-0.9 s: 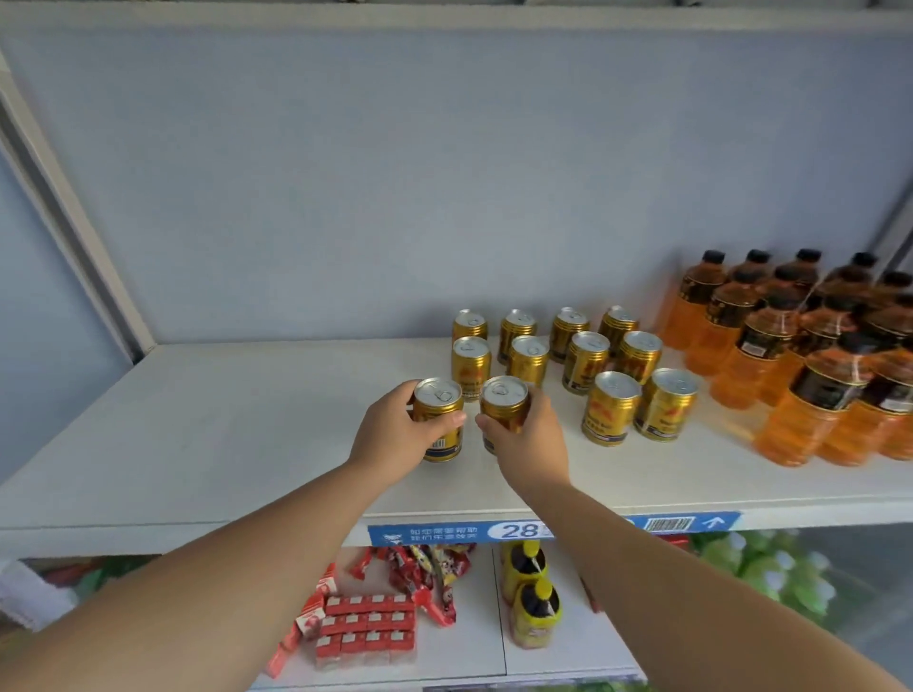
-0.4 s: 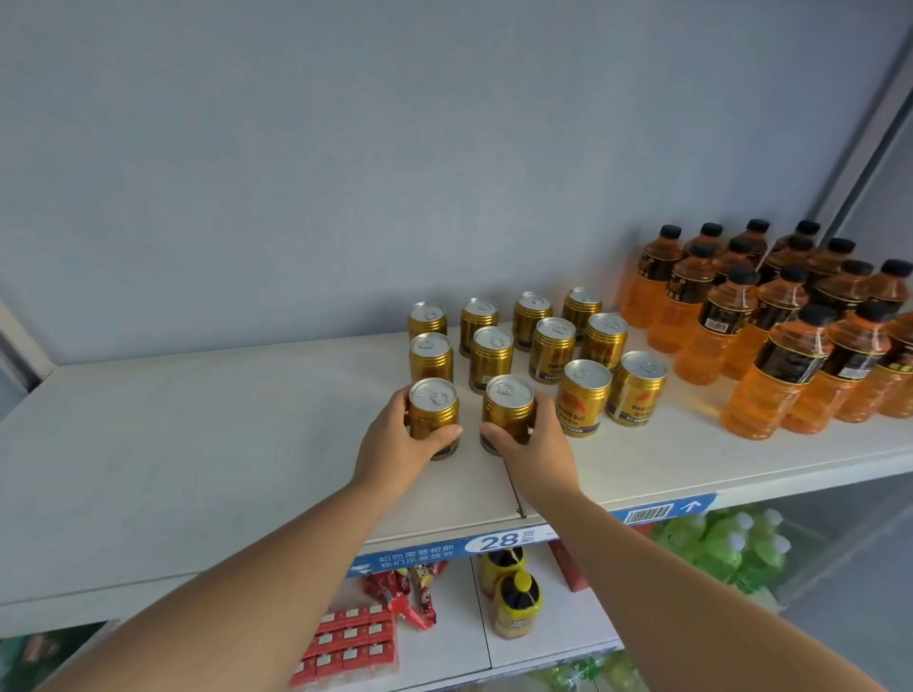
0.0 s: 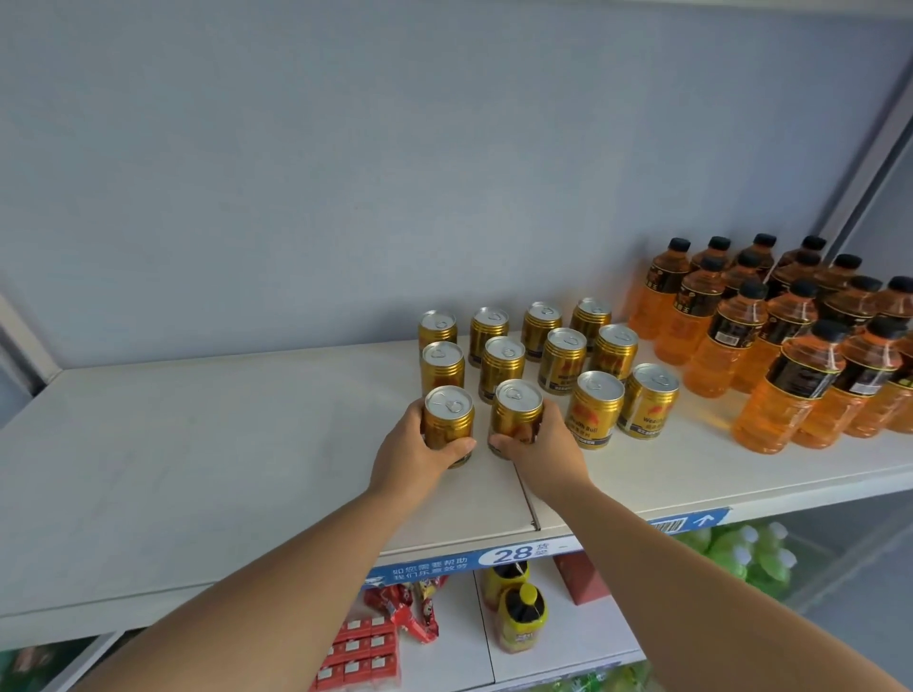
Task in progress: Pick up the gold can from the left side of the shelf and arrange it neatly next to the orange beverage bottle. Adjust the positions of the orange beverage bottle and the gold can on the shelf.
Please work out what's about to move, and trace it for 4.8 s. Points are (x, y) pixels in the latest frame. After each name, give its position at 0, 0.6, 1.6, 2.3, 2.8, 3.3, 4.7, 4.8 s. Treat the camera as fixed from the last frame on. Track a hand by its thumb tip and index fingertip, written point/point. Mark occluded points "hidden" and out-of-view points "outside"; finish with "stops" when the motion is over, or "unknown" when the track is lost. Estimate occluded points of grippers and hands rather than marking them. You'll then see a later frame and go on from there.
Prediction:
orange beverage bottle: (850, 385) (850, 385) (850, 385) (850, 385) (831, 383) (845, 383) stops
left hand: (474, 438)/(436, 400) (513, 397)/(468, 357) (744, 405)/(703, 363) outside/(879, 314) (856, 421)/(820, 417) (858, 425)/(840, 448) (865, 290)/(852, 274) (864, 291)/(850, 271)
right hand: (492, 437)/(526, 401) (599, 445)/(609, 422) (774, 450)/(771, 440) outside (888, 424)/(878, 412) outside (887, 288)/(908, 293) (883, 289)/(899, 292)

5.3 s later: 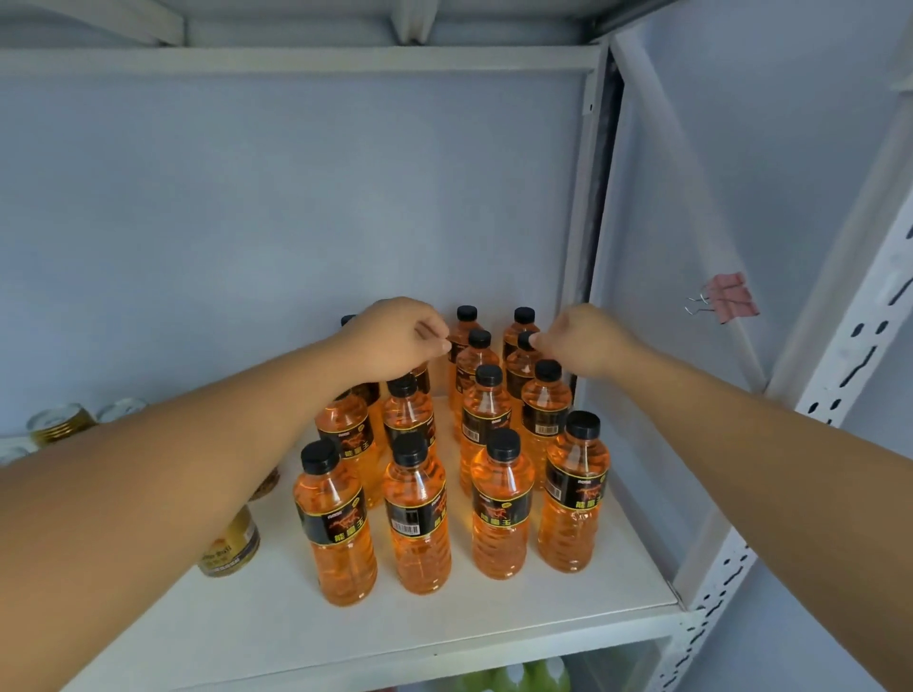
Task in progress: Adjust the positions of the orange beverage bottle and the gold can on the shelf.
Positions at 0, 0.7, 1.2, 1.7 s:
left hand: (447, 343)/(448, 334) (471, 336)/(473, 316) (465, 312)/(471, 291) (457, 320)/(469, 299)
right hand: (530, 334)/(549, 352) (512, 349)/(526, 347) (510, 317)/(534, 319) (506, 321)/(522, 324)

